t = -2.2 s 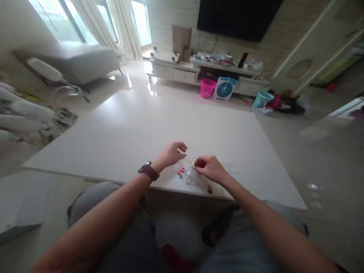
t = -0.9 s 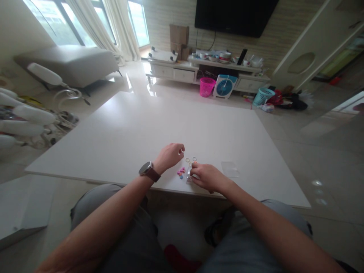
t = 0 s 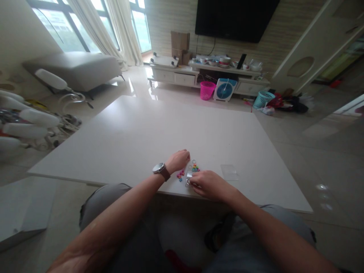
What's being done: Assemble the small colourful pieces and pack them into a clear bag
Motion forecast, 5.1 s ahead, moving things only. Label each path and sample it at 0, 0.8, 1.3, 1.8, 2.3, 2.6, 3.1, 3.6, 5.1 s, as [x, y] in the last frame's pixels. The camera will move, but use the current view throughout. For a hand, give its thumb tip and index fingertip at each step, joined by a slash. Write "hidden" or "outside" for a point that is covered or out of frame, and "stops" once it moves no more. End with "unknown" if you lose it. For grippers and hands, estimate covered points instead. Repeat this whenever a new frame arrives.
left hand: [188, 158]/[189, 161] [188, 156]/[188, 158] [179, 151]/[179, 153] [180, 152]/[179, 153] [188, 162]/[187, 163] [190, 166]/[188, 169] [185, 164]/[183, 167] [189, 179]/[186, 182] [179, 167]/[182, 169]
right hand: [194, 186]/[196, 189] [196, 185]/[199, 189] [195, 185]/[198, 188] [197, 185]/[199, 189] [197, 186]/[200, 189] [196, 185]/[200, 189] [198, 184]/[200, 188] [203, 177]/[204, 180] [202, 182]/[200, 182]

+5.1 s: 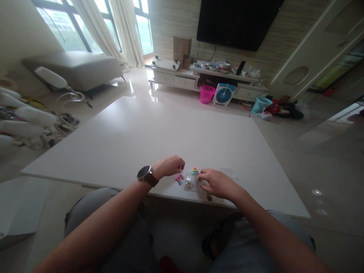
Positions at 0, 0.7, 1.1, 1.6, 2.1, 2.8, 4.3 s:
pink bead: [181, 177] hidden hidden hidden hidden hidden [191, 177]
left hand: [179, 170]/[182, 172] [181, 174]/[184, 175] [181, 176]/[183, 175] [189, 174]/[194, 174] [192, 175]/[194, 176] [180, 170]/[184, 171] [188, 176]/[187, 178]
right hand: [201, 185]/[200, 185] [203, 186]/[202, 188] [202, 184]/[200, 184] [201, 182]/[200, 182] [203, 185]/[201, 184] [194, 185]/[189, 180] [197, 185]/[193, 181]

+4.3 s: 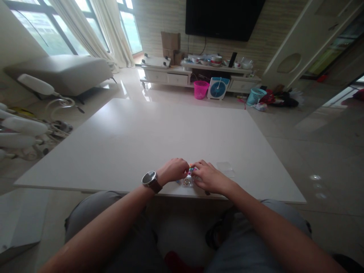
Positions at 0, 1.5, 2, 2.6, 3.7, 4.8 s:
light blue bead: [178, 181] [178, 181] [181, 171] [188, 173] hidden hidden
left hand: [185, 173]/[185, 175] [174, 181]/[179, 180] [179, 171]/[182, 172] [187, 174]/[187, 173] [173, 173]/[176, 173] [171, 172]/[180, 171]
right hand: [194, 181]/[190, 177] [193, 178]/[191, 177] [196, 180]/[193, 177] [192, 178]/[189, 176] [192, 183]/[185, 177] [195, 173]/[192, 169]

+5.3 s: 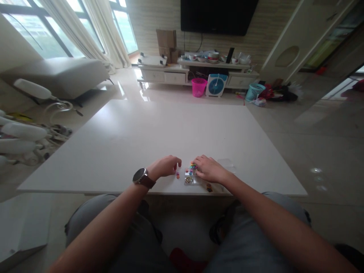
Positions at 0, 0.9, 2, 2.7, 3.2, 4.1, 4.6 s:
small clear compartment box: [192, 177] [192, 177] [192, 177] [192, 177] [192, 177] [191, 179] [179, 173]
pink bead: [178, 176] [178, 176] [187, 169] [188, 172] hidden hidden hidden
left hand: [173, 170]/[180, 169] [185, 171]/[187, 168] [187, 170]/[190, 171] [179, 177]/[182, 172] [183, 168]/[187, 167] [185, 170]/[188, 173] [175, 163]/[177, 166]
right hand: [197, 171]/[193, 167] [198, 172]/[195, 167] [198, 172]/[194, 168] [192, 178]/[189, 174] [194, 172]/[192, 169] [200, 170]/[199, 168] [198, 170]/[198, 169]

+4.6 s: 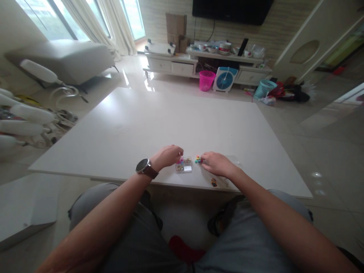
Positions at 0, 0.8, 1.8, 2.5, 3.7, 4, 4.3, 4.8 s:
left hand: [180, 156]/[181, 158] [184, 163]/[187, 159] [187, 169]/[187, 163] [186, 170]/[187, 163] [184, 170]/[186, 161] stops
right hand: [202, 164]/[202, 164] [208, 167]/[208, 170] [194, 165]/[195, 166] [193, 165]/[195, 166] [203, 162]/[201, 162] stops

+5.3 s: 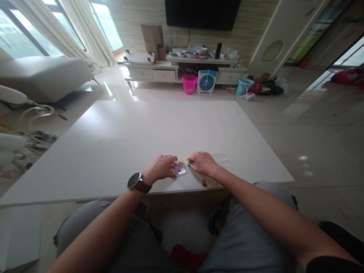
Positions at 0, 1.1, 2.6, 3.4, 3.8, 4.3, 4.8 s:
right hand: [191, 164]/[191, 165] [182, 168]/[185, 170] [191, 165]/[191, 167] [190, 164]/[190, 166] [182, 170]/[184, 171] [183, 168]/[184, 171] [184, 172]/[184, 174]

